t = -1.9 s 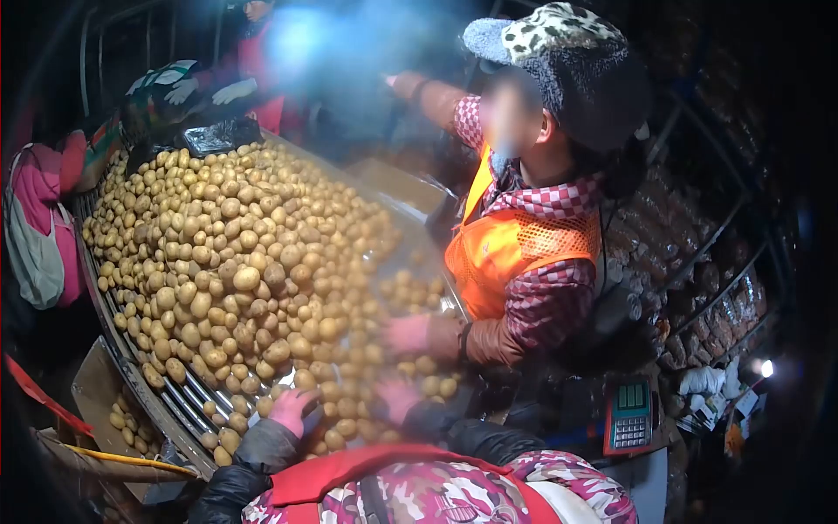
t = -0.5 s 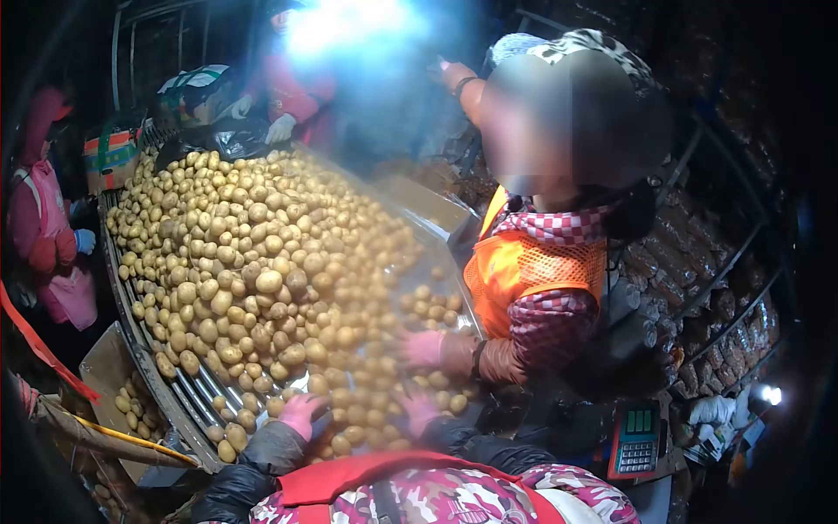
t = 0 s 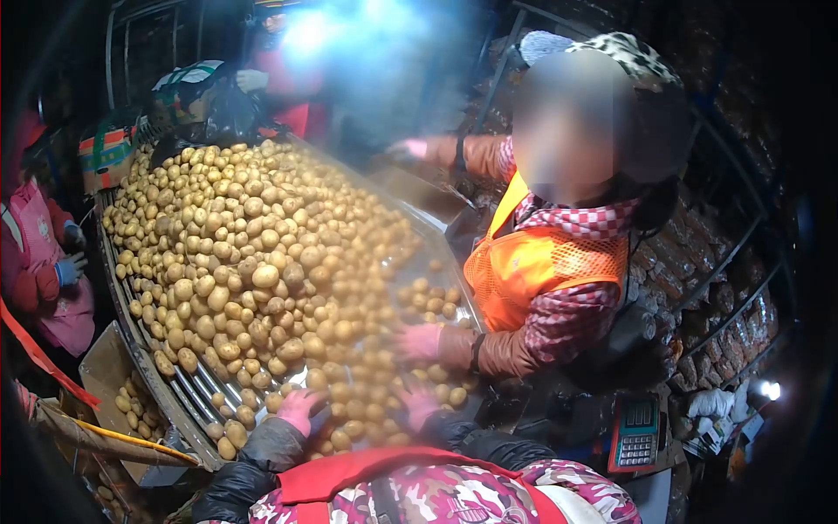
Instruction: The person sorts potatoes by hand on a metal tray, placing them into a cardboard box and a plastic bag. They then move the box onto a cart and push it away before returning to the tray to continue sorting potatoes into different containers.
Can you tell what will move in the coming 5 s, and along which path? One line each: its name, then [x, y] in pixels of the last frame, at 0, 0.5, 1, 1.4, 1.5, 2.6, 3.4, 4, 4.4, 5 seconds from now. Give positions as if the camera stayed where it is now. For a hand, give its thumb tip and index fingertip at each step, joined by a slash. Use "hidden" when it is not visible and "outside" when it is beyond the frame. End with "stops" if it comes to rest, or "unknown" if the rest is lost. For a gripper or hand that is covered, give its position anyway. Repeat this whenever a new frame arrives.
handful of small potatoes: hidden hidden hidden hidden hidden hidden hidden hidden [295, 357] [320, 407]
left hand: [329, 412]/[328, 396] [325, 411]/[324, 392] [325, 415]/[326, 399] [327, 411]/[327, 394] [326, 409]/[326, 393] [307, 378]/[303, 355] [334, 322]/[337, 317] [318, 321]/[320, 317] [281, 345]/[290, 329] [327, 394]/[333, 386]
right hand: [387, 410]/[390, 384] [387, 410]/[391, 385] [387, 412]/[390, 387] [387, 408]/[391, 382] [387, 409]/[391, 381] [377, 365]/[383, 339] [404, 284]/[403, 279] [394, 301]/[402, 288] [363, 277]/[348, 275] [409, 288]/[411, 281]

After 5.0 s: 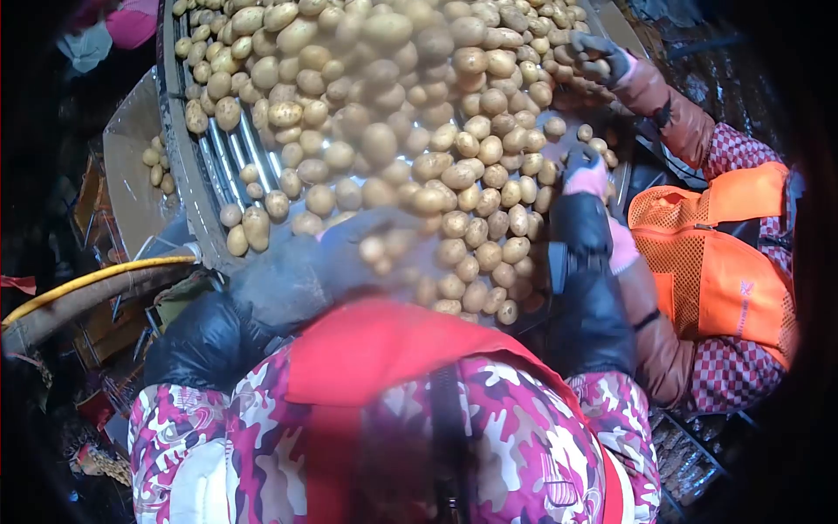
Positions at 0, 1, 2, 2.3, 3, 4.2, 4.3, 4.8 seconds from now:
handful of small potatoes: [384, 249] [278, 317] hidden hidden [166, 357] hidden hidden hidden
left hand: [404, 239]/[419, 223] [254, 293]/[273, 289] [273, 246]/[308, 246] [245, 275]/[278, 274] [139, 355]/[146, 339] [298, 297]/[305, 265] [335, 288]/[341, 248] [384, 260]/[414, 228]
right hand: [576, 142]/[582, 135] [253, 204]/[253, 197] [307, 334]/[261, 306] [258, 369]/[205, 348] [369, 273]/[355, 245] [445, 314]/[456, 274] [444, 313]/[456, 274] [443, 298]/[458, 258]

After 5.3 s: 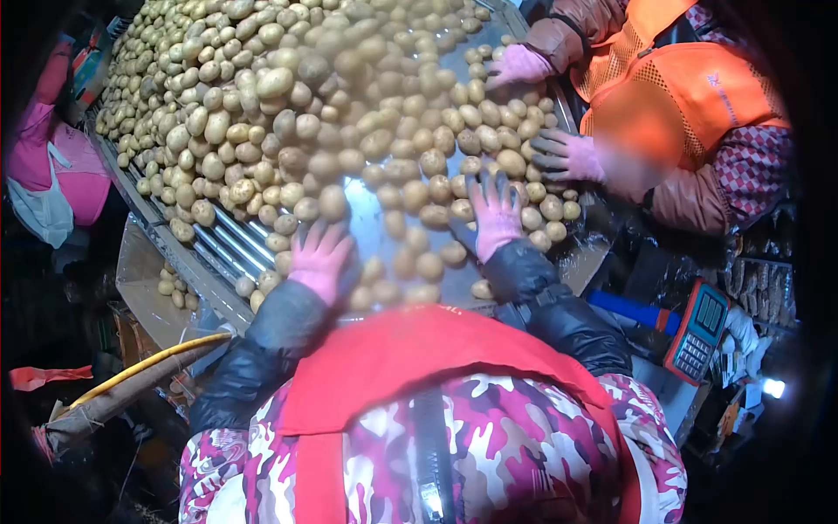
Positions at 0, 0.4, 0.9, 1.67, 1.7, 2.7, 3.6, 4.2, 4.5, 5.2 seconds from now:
oval yellow potato: hidden hidden hidden hidden hidden [435, 257] [258, 439] hidden hidden hidden
left hand: [354, 269]/[350, 235] [308, 228]/[292, 192] [387, 285]/[386, 241] [335, 242]/[320, 209] [340, 249]/[326, 216] [441, 275]/[430, 238] [266, 434]/[246, 438] [297, 322]/[271, 298] [353, 215]/[320, 177] [320, 177]/[319, 170]
right hand: [455, 218]/[468, 179] [464, 210]/[470, 165] [416, 287]/[401, 251] [432, 235]/[431, 207] [425, 241]/[423, 213] [450, 287]/[460, 252] [394, 283]/[371, 249] [421, 259]/[404, 229] [469, 255]/[479, 218] [372, 253]/[362, 223]

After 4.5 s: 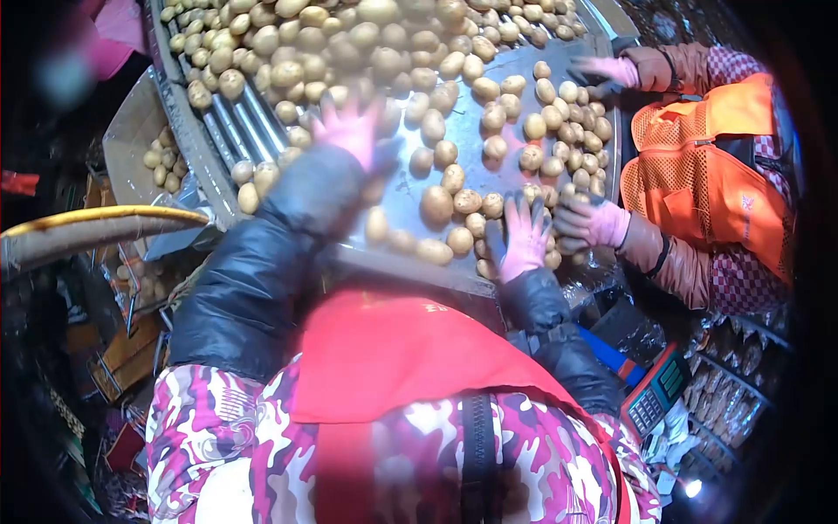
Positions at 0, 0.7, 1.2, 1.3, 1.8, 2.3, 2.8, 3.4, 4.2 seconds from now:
round blemished potato: [436, 204] [446, 193] [456, 182] [430, 182] [300, 281] hidden hidden hidden hidden
left hand: [394, 140]/[379, 90] [375, 92]/[376, 85] [323, 107]/[322, 101] [336, 140]/[352, 139] [270, 252]/[292, 247] [191, 249]/[201, 248] [344, 228]/[334, 218] [348, 218]/[342, 207] [299, 99]/[271, 96]
right hand: [489, 228]/[511, 197] [400, 186]/[401, 152] [475, 161]/[450, 145] [462, 156]/[426, 142] [380, 239]/[370, 209] [355, 219]/[339, 182] [439, 363]/[401, 335] [466, 299]/[438, 270] [406, 213]/[398, 177]

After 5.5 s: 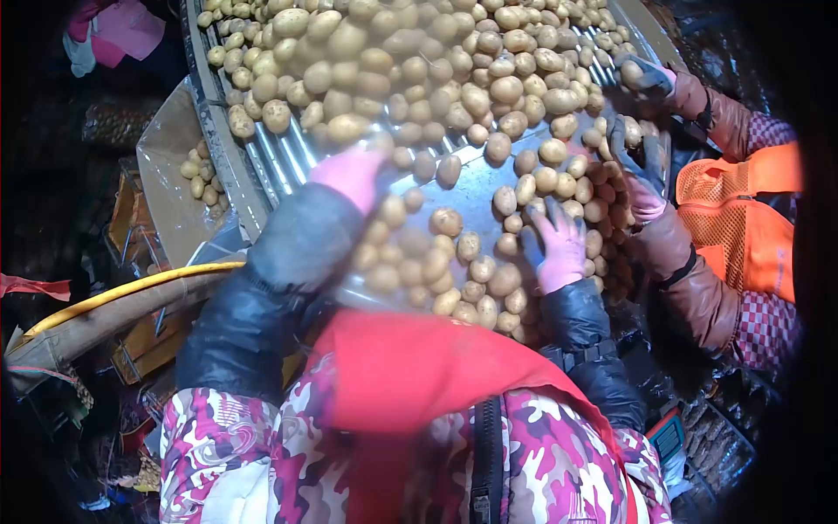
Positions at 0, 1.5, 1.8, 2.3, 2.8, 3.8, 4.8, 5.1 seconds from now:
handful of small potatoes: hidden hidden hidden [419, 256] [411, 274] [333, 288] [320, 315] [306, 330]
left hand: [392, 176]/[396, 159] [422, 138]/[424, 109] [395, 132]/[389, 123] [382, 226]/[428, 220] [401, 244]/[416, 253] [316, 260]/[315, 281] [280, 295]/[318, 282] [269, 310]/[307, 295]
right hand: [524, 239]/[530, 210] [468, 159]/[464, 148] [471, 154]/[470, 143] [483, 185]/[473, 152] [476, 143]/[489, 140] [460, 145]/[453, 141] [423, 245]/[412, 217] [428, 230]/[415, 210]

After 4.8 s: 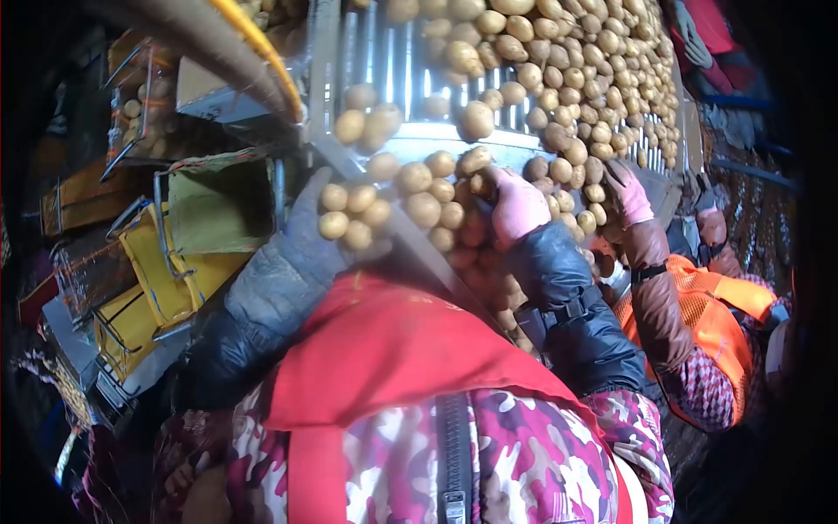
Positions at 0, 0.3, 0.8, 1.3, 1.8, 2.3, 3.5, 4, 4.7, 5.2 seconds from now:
handful of small potatoes: [354, 214] [333, 223] [250, 213] hidden hidden hidden hidden hidden hidden hidden
few brownish potatoes: [474, 170] [480, 169] [500, 167] [267, 226] hidden hidden hidden hidden hidden hidden
small yellow potato: hidden hidden hidden [219, 232] [173, 244] [92, 81] hidden hidden hidden hidden
left hand: [320, 171]/[367, 179] [302, 181]/[354, 185] [212, 198]/[245, 182] [215, 215]/[212, 203] [167, 252]/[168, 221] [92, 95]/[104, 94] [502, 176]/[518, 135] [500, 114]/[512, 88] [569, 117]/[589, 91] [522, 156]/[554, 123]
right hand: [482, 197]/[484, 167] [492, 186]/[487, 163] [495, 190]/[507, 166] [260, 216]/[270, 216] [239, 183]/[242, 199] [396, 188]/[369, 204] [468, 300]/[484, 273] [489, 142]/[507, 112] [613, 116]/[625, 108] [552, 153]/[574, 135]

